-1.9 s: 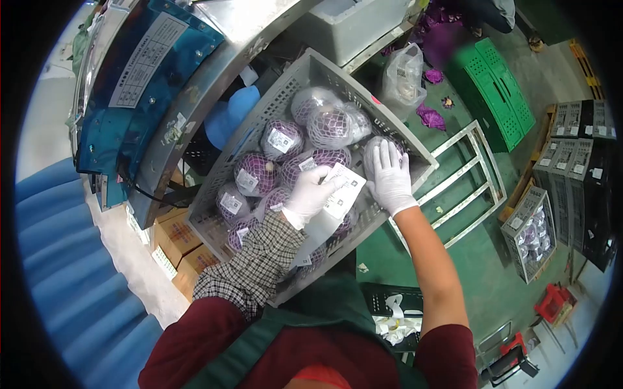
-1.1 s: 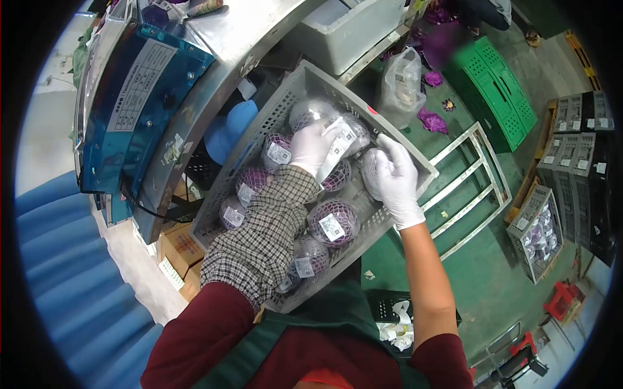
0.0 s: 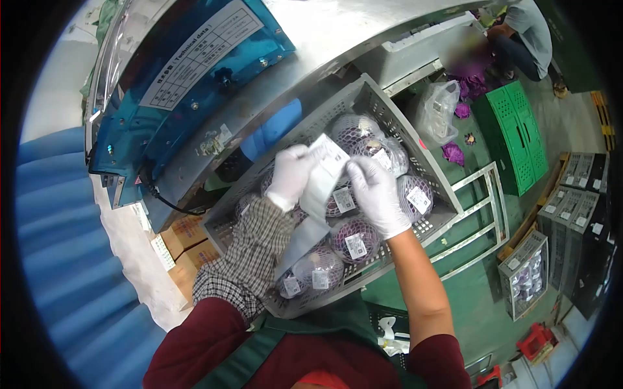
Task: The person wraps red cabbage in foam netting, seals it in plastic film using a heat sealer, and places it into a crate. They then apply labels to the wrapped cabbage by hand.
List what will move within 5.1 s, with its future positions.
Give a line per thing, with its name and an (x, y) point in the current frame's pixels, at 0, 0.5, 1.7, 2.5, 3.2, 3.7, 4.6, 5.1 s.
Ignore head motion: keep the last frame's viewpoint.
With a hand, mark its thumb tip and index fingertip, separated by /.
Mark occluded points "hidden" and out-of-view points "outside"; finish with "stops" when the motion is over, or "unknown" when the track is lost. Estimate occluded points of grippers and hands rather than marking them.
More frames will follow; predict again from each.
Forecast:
white label backing strip: (320, 185) (348, 150) (170, 229) (189, 249) hidden hidden hidden hidden
sheet of green stickers: (163, 253) (163, 253) (163, 253) (157, 252) (139, 332) (181, 382) (109, 317) (105, 310)
left hand: (324, 151)/(327, 157) (344, 130)/(330, 132) (149, 231)/(152, 232) (164, 263)/(165, 264) (124, 312)/(129, 312) (130, 349)/(133, 347) (77, 278)/(83, 278) (69, 271)/(74, 272)
right hand: (349, 171)/(350, 163) (353, 147)/(349, 133) (332, 259)/(338, 246) (239, 286)/(244, 284) (142, 342)/(126, 327) outside (132, 361)/(133, 360) (116, 368)/(118, 362)

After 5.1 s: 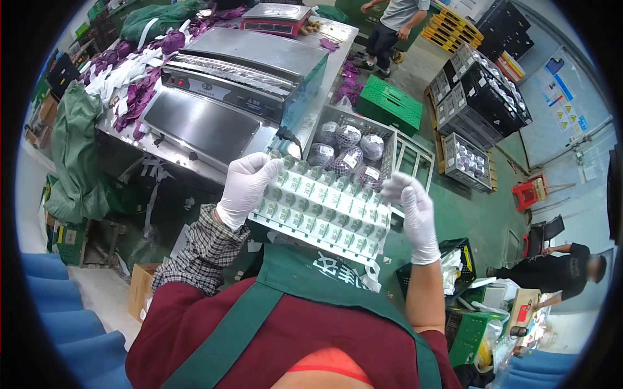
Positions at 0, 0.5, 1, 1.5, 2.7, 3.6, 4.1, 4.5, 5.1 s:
sheet of green stickers: (321, 211) (303, 219) (304, 203) (352, 153) (307, 179) (294, 183) (283, 188) (287, 188) (292, 185)
left hand: (280, 162)/(280, 171) (288, 168)/(288, 177) (301, 168)/(297, 178) (294, 143)/(291, 153) (261, 151)/(264, 155) (251, 159)/(254, 164) (245, 164)/(247, 169) (249, 163)/(250, 167) (256, 165)/(257, 169)
right hand: (395, 190)/(388, 180) (348, 199)/(352, 190) (345, 204)/(352, 201) (409, 171)/(405, 176) (373, 216)/(374, 218) (336, 201)/(338, 200) (323, 194)/(321, 192) (323, 194)/(323, 193) (325, 168)/(325, 162)

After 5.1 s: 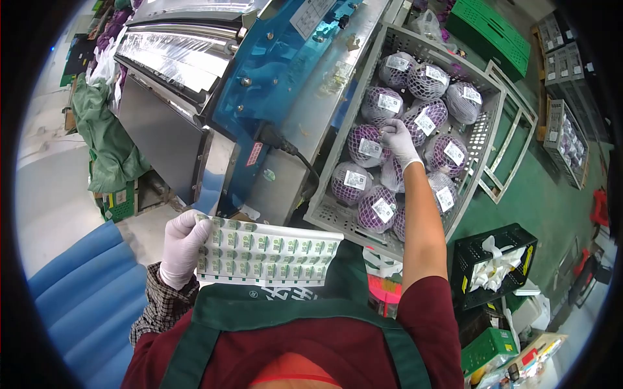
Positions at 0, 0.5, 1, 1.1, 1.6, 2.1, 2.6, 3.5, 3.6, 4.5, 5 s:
sheet of green stickers: (267, 253) (273, 254) (298, 258) (300, 257) (332, 265) (364, 298) (380, 268) (376, 228) (377, 226) (362, 220) (349, 217)
left hand: (208, 222)/(210, 228) (211, 227)/(213, 232) (236, 226)/(237, 234) (238, 226)/(238, 233) (299, 222)/(293, 234) (364, 253)/(357, 253) (360, 236)/(356, 239) (347, 208)/(349, 208) (346, 207)/(348, 207) (327, 208)/(331, 210) (313, 212)/(313, 220)
right hand: (382, 134)/(385, 122) (395, 133)/(395, 122) (421, 153)/(419, 143) (418, 157)/(416, 147) (383, 177)/(376, 164) (373, 237)/(380, 233) (463, 188)/(462, 193) (464, 143)/(467, 142) (467, 138)/(470, 136) (397, 91)/(395, 84) (384, 87)/(380, 82)

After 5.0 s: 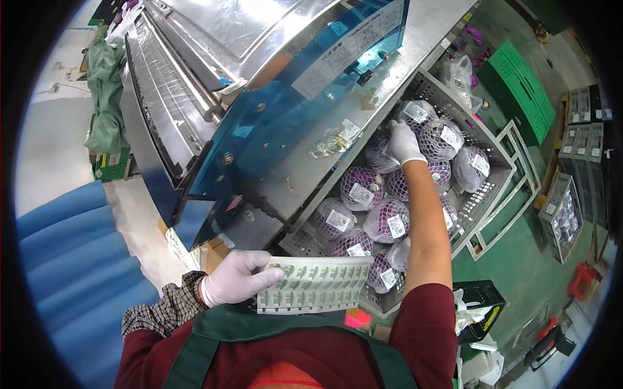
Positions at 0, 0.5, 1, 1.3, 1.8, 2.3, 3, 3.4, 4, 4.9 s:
sheet of green stickers: (313, 284) (315, 286) (274, 380) (237, 386) (214, 383) (209, 374) (217, 382) (224, 312) (140, 246) (151, 252)
left hand: (281, 273)/(280, 278) (251, 267)/(263, 259) (200, 327)/(220, 319) (179, 340)/(181, 325) (168, 339)/(166, 335) (150, 325)/(158, 322) (167, 335)/(176, 332) (134, 259)/(150, 253) (120, 261)/(127, 253) (131, 257)/(139, 251)
right hand: (394, 135)/(392, 128) (427, 228)/(416, 228) outside outside outside outside outside (506, 284)/(504, 285) (489, 159)/(490, 164) (465, 130)/(472, 132)

